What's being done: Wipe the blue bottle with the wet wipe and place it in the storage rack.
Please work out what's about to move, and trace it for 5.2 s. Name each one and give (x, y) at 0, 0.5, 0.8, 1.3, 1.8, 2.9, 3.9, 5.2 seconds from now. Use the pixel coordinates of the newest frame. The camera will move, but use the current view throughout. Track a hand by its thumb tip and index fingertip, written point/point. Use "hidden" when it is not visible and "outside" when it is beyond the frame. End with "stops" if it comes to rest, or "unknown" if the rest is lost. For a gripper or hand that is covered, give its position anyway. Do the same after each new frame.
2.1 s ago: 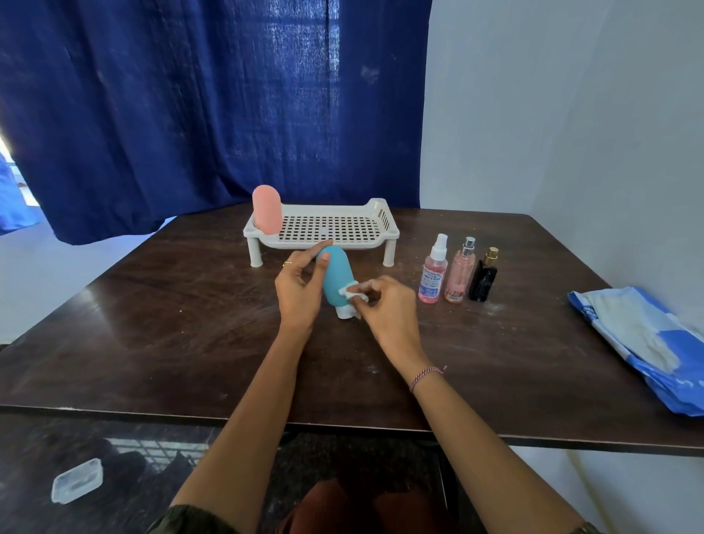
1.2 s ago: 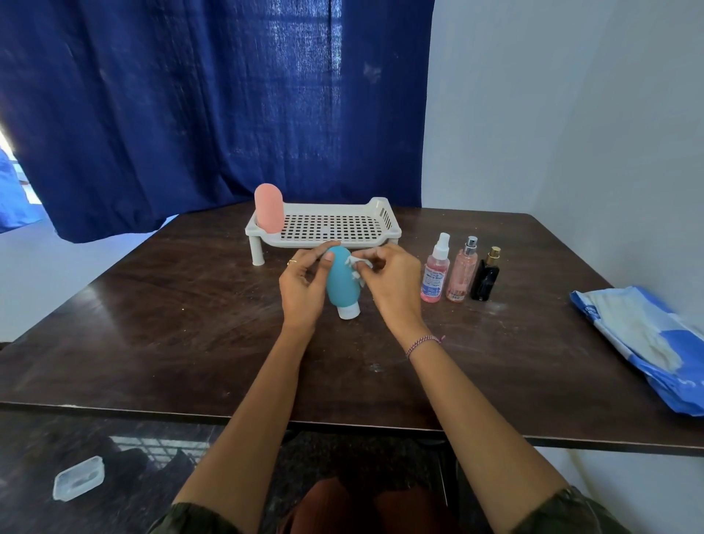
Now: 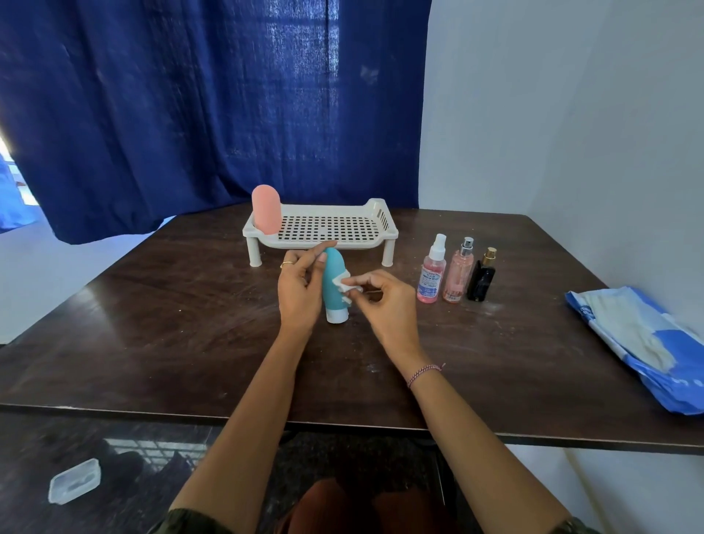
blue squeeze bottle with white cap: (334, 285) (332, 282) (323, 278) (332, 277) (337, 278) (337, 281) (329, 264) (339, 261)
white wet wipe: (345, 285) (344, 285) (336, 289) (344, 288) (332, 292) (334, 285) (365, 267) (367, 279)
left hand: (321, 255)/(330, 238) (340, 262)/(318, 240) (316, 252)/(299, 236) (322, 258)/(324, 251) (323, 256)/(341, 258) (322, 254)/(339, 241) (326, 257)/(302, 241) (341, 264)/(311, 224)
right hand: (351, 292)/(347, 279) (347, 295)/(343, 281) (345, 299)/(339, 286) (350, 292)/(347, 278) (342, 291)/(339, 279) (341, 295)/(338, 284) (358, 279)/(364, 260) (374, 274)/(372, 261)

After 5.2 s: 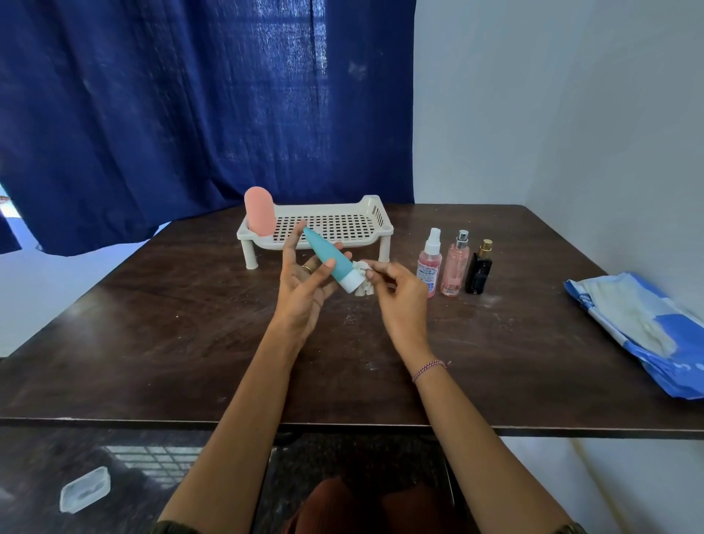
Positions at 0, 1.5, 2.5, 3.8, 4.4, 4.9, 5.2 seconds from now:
blue squeeze bottle with white cap: (333, 260) (345, 267) (345, 279) (333, 270) (345, 282) (324, 267) (324, 264)
white wet wipe: (363, 276) (349, 276) (333, 294) (350, 281) (366, 268) (350, 289) (367, 285)
left hand: (335, 263)/(304, 224) (332, 266)/(345, 244) (328, 268)/(350, 250) (319, 260)/(329, 248) (334, 267)/(349, 257) (313, 257)/(313, 243) (313, 257)/(307, 239)
right hand: (369, 271)/(366, 258) (357, 280)/(355, 265) (342, 298)/(339, 288) (354, 284)/(351, 269) (370, 266)/(371, 252) (359, 287)/(353, 276) (360, 295)/(365, 278)

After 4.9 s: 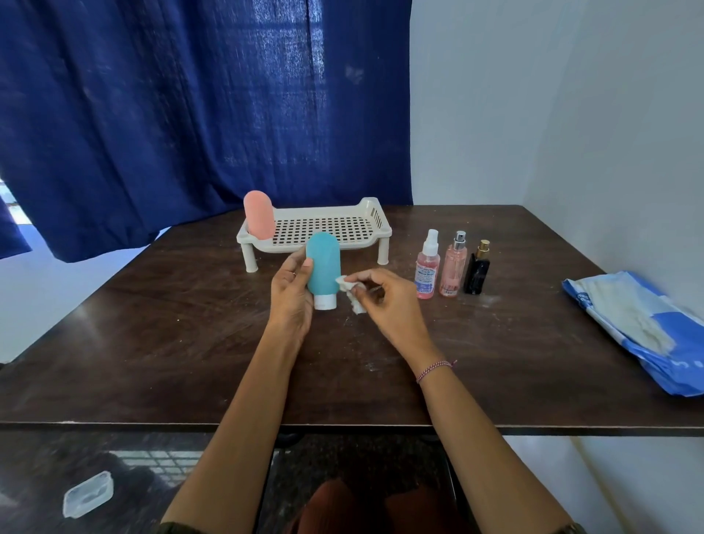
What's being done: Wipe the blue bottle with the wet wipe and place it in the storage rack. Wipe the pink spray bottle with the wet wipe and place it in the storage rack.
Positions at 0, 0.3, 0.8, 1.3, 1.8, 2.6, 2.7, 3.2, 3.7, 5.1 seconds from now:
blue squeeze bottle with white cap: (323, 270) (323, 267) (325, 266) (319, 262) (300, 211) (289, 218) stops
white wet wipe: (350, 291) (367, 287) (370, 313) stops
pink spray bottle with white nozzle and blue label: (427, 269) (427, 269) (427, 269) (427, 269) (427, 269) (427, 269) (427, 269) (427, 269) (427, 269) (371, 265)
left hand: (312, 260)/(312, 245) (312, 260)/(306, 242) (314, 260)/(307, 241) (306, 255)/(299, 239) (292, 225)/(285, 209) (294, 230)/(281, 215) (293, 231)/(280, 216) (288, 235)/(272, 216) (335, 240)/(325, 217) (370, 233)/(368, 219)
right hand: (358, 289)/(352, 278) (359, 296)/(364, 280) (359, 280)/(365, 277) (330, 265)/(337, 253) (307, 214)/(317, 206) (299, 225)/(306, 217) (302, 226)/(308, 217) (318, 232)/(324, 218) (346, 231)/(348, 216) (377, 221)/(370, 216)

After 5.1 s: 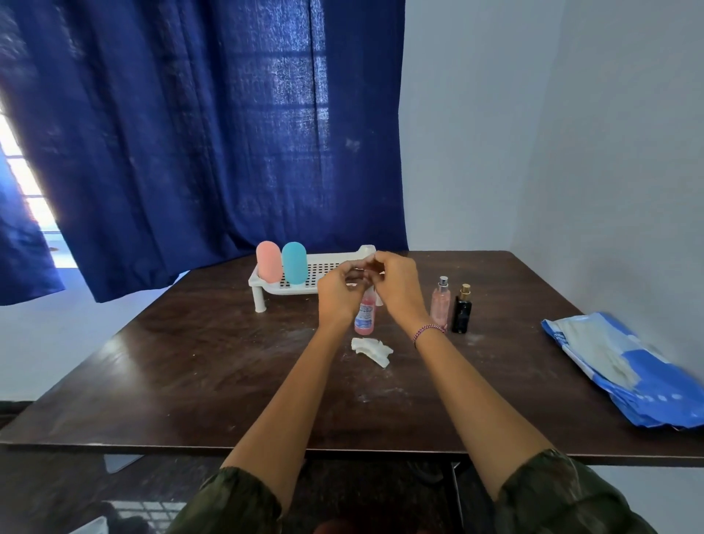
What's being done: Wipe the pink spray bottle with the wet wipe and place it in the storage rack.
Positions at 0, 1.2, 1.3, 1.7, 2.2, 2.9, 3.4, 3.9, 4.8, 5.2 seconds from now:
white wet wipe: (372, 350) (372, 312) (369, 311) (354, 311) (353, 323) (355, 346) (350, 316) (348, 326) (341, 339) (336, 330)
pink spray bottle with white nozzle and blue label: (365, 306) (347, 321) (351, 322) (356, 326) (354, 325) (351, 322) (350, 325) (346, 324) (339, 323) (337, 323)
left hand: (364, 278)/(362, 266) (339, 293)/(334, 276) (344, 296)/(340, 278) (351, 301)/(347, 280) (346, 297)/(341, 280) (345, 298)/(342, 280) (341, 298)/(339, 280) (340, 297)/(337, 280) (332, 297)/(333, 283) (328, 293)/(331, 283)
right hand: (370, 268)/(364, 263) (372, 309)/(368, 295) (370, 310)/(365, 297) (367, 320)/(357, 303) (363, 336)/(355, 321) (360, 342)/(353, 335) (356, 321)/(349, 313) (354, 319)/(345, 311) (348, 339)/(336, 333) (343, 331)/(334, 321)

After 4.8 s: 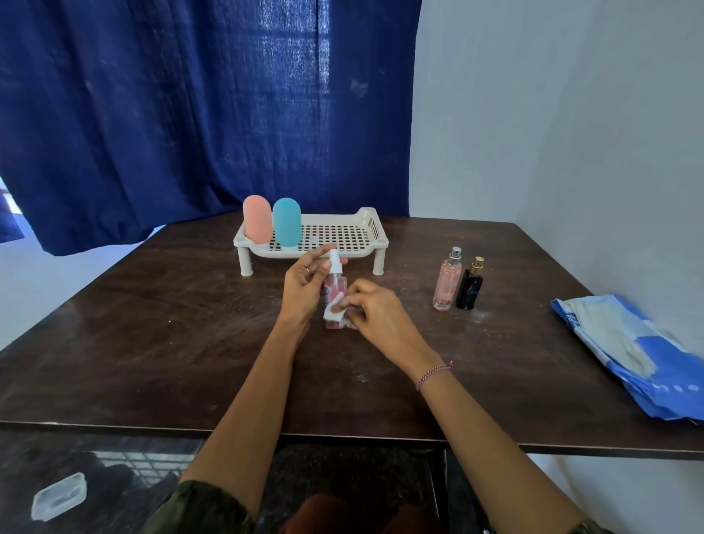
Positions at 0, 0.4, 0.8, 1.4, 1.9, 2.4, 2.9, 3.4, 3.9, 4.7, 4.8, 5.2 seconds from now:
white wet wipe: (336, 309) (330, 299) (329, 310) (349, 285) (348, 284) (328, 322) (341, 295) (328, 304) (327, 312) (342, 287) stops
pink spray bottle with white nozzle and blue label: (336, 293) (333, 293) (331, 292) (335, 297) (335, 296) (322, 298) (333, 303) (327, 294) (324, 288) (337, 294) stops
left hand: (329, 264)/(331, 248) (326, 259)/(329, 248) (329, 260)/(326, 246) (337, 263)/(332, 246) (336, 263)/(333, 245) (322, 265)/(329, 254) (339, 272)/(343, 260) (325, 265)/(327, 251) (322, 265)/(311, 253) (342, 270)/(341, 248) stops
right hand: (346, 312)/(333, 305) (342, 303)/(331, 291) (341, 312)/(329, 305) (357, 286)/(351, 274) (353, 288)/(349, 277) (328, 323)/(321, 313) (344, 297)/(340, 284) (336, 313)/(329, 303) (329, 325)/(325, 312) (352, 289)/(346, 275) stops

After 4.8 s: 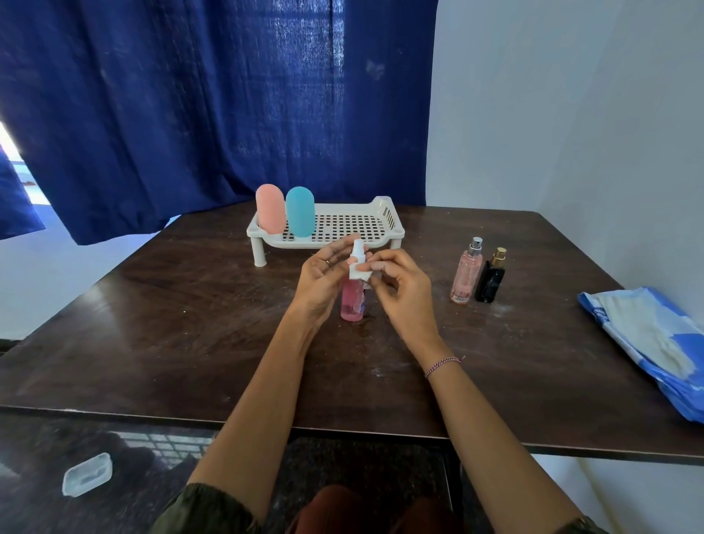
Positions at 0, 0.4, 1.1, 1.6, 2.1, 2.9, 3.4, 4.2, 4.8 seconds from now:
white wet wipe: (360, 273) (360, 277) (361, 279) (357, 280) (351, 278) (359, 276) (358, 272) (354, 277) (346, 281)
left hand: (358, 262)/(357, 239) (357, 262)/(357, 238) (356, 260)/(359, 237) (353, 255)/(352, 242) (349, 252)/(349, 242) (349, 253)/(353, 237) (355, 257)/(355, 240) (344, 257)/(345, 232) (344, 254)/(336, 234)
right hand: (368, 278)/(362, 263) (366, 282)/(360, 265) (370, 280)/(360, 265) (370, 282)/(358, 268) (365, 284)/(355, 269) (370, 283)/(361, 272) (372, 284)/(366, 271) (364, 287)/(357, 274) (354, 290)/(352, 278)

